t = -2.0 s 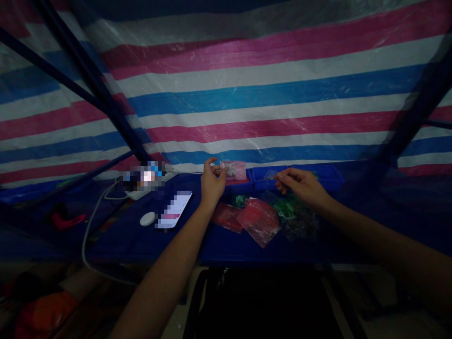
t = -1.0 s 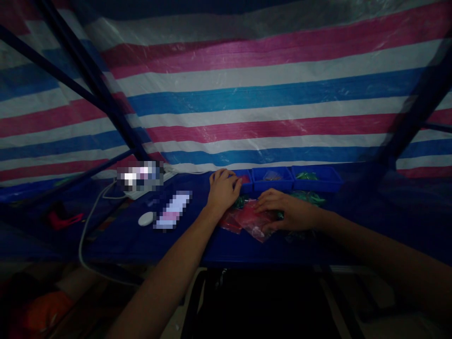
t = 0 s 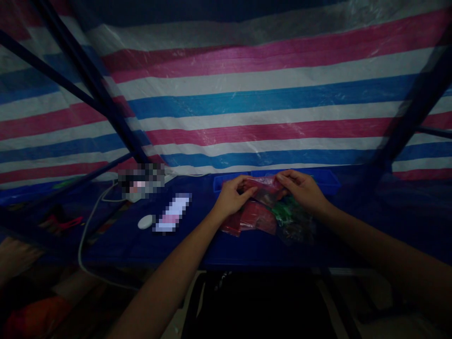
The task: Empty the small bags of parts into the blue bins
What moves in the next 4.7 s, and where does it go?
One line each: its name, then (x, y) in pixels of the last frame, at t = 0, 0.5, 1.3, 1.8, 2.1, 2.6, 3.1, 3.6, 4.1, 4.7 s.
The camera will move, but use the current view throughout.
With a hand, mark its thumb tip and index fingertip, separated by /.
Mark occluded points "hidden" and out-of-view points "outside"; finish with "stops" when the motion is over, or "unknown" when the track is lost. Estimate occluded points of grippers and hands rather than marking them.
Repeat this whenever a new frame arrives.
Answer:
pink plastic bag: (265, 188) (263, 189) (261, 189) (262, 191) (259, 178) (256, 194) (257, 197) (254, 195) (265, 183) (260, 189)
left hand: (258, 189)/(257, 181) (260, 192)/(259, 183) (257, 184)/(255, 169) (261, 188)/(259, 175) (255, 185)/(248, 166) (255, 184)/(252, 177) (254, 185)/(255, 183) (246, 180)/(249, 188) (253, 182)/(253, 186) (259, 185)/(260, 183)
right hand: (278, 178)/(276, 180) (278, 183)/(277, 179) (272, 188)/(268, 178) (273, 190)/(271, 177) (298, 172)/(285, 177) (293, 175)/(284, 189) (272, 193)/(270, 182) (269, 210)/(263, 194) (274, 185)/(273, 176) (270, 191)/(269, 189)

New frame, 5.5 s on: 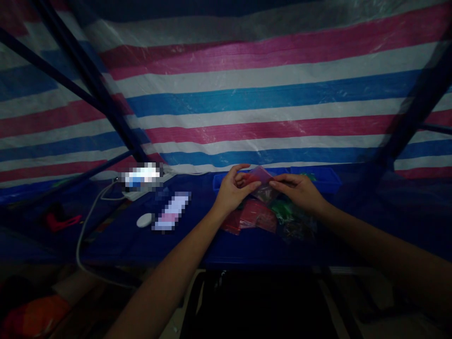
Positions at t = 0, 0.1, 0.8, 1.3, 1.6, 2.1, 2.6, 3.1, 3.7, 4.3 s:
pink plastic bag: (261, 183) (261, 183) (264, 191) (263, 190) (263, 191) (263, 192) (263, 193) (267, 191) (270, 191) (267, 174)
left hand: (260, 184)/(252, 168) (258, 182)/(252, 169) (262, 189)/(262, 188) (259, 184)/(258, 175) (258, 184)/(256, 178) (260, 185)/(257, 178) (259, 183)/(256, 183) (266, 191)/(264, 188) (271, 203)/(272, 192) (258, 182)/(256, 177)
right hand: (272, 186)/(269, 184) (271, 187)/(270, 183) (272, 186)/(271, 185) (274, 182)/(271, 183) (274, 182)/(270, 184) (272, 184)/(267, 187) (272, 186)/(269, 187) (273, 185)/(273, 184) (276, 181)/(278, 180) (281, 174)/(282, 173)

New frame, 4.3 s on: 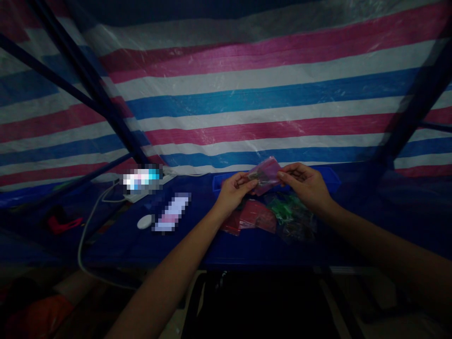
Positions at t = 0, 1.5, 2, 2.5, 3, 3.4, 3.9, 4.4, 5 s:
pink plastic bag: (265, 175) (240, 182) (240, 182) (228, 181) stops
left hand: (257, 183)/(255, 177) (250, 193)/(245, 185) (250, 185)/(251, 179) (266, 193)/(267, 184) (259, 185)/(255, 184) (260, 187)/(261, 182) (260, 188)/(259, 187) (264, 194)/(265, 188) (258, 183)/(257, 180)
right hand: (280, 174)/(281, 173) (270, 205)/(263, 197) (273, 196)/(268, 196) (271, 188)/(271, 181) (276, 191)/(275, 189) (281, 196)/(279, 196) (279, 195)/(272, 197) (278, 197)/(269, 198) (275, 187)/(268, 183)

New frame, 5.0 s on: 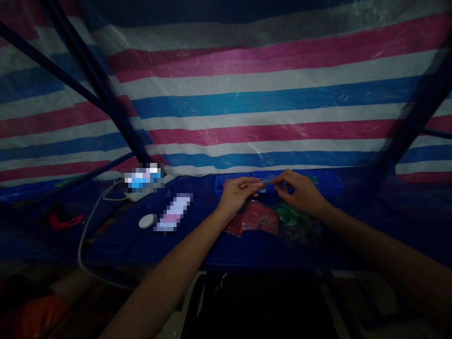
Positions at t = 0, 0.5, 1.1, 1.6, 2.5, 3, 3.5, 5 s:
small clear bag of parts: (265, 185) (266, 185) (267, 185) (266, 189) (270, 188) (273, 191) (270, 194) (261, 187)
left hand: (262, 185)/(260, 181) (263, 187)/(260, 182) (261, 186)/(259, 174) (263, 185)/(265, 182) (269, 196)/(267, 194) (270, 196)/(266, 196) (268, 197)/(267, 196) (263, 185)/(265, 182)
right hand: (278, 189)/(271, 185) (277, 188)/(270, 184) (275, 190)/(273, 182) (274, 192)/(265, 184) (278, 187)/(272, 182) (279, 191)/(276, 186) (278, 196)/(275, 194) (277, 202)/(271, 203)

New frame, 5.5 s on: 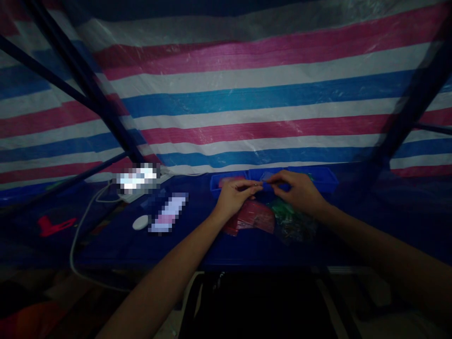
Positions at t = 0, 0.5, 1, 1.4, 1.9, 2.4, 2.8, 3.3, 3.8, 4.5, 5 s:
left hand: (261, 188)/(262, 185) (264, 192)/(265, 188) (265, 194)/(267, 191) (264, 196)/(269, 191) (264, 192)/(267, 190) (262, 188)/(263, 182) (261, 188)/(262, 184) (263, 191)/(260, 176) (259, 186)/(254, 171) (251, 180)/(254, 172) (251, 181)/(257, 174)
right hand: (274, 187)/(267, 185) (273, 189)/(270, 185) (271, 192)/(270, 189) (269, 195)/(265, 192) (266, 192)/(264, 185) (269, 186)/(269, 181) (270, 186)/(269, 181) (267, 191)/(264, 183) (265, 190)/(263, 186) (262, 229)/(254, 210) (263, 222)/(254, 222)

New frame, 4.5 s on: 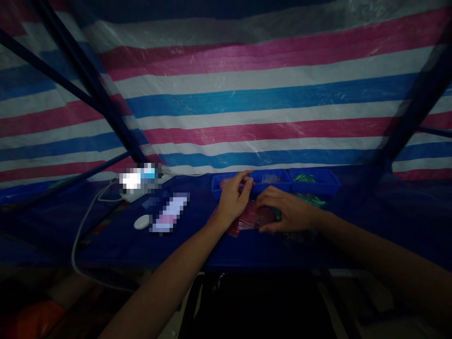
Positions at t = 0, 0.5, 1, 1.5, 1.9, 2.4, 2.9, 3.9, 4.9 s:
pink plastic bag: (255, 217) (250, 218) (261, 185) (260, 193) (262, 191) (260, 187) (263, 187) (265, 184) (260, 183)
left hand: (253, 180)/(256, 173) (253, 182)/(259, 175) (264, 190)/(262, 179) (260, 186)/(257, 177) (259, 186)/(256, 173) (264, 192)/(264, 189) (261, 188)/(260, 177) (260, 186)/(261, 190) (266, 193)/(263, 192)
right hand: (263, 230)/(256, 211) (264, 223)/(255, 222) (276, 182)/(273, 177) (269, 192)/(268, 184) (271, 188)/(272, 185) (270, 186)/(267, 183) (270, 187)/(272, 185) (271, 185)/(274, 170) (269, 190)/(265, 186)

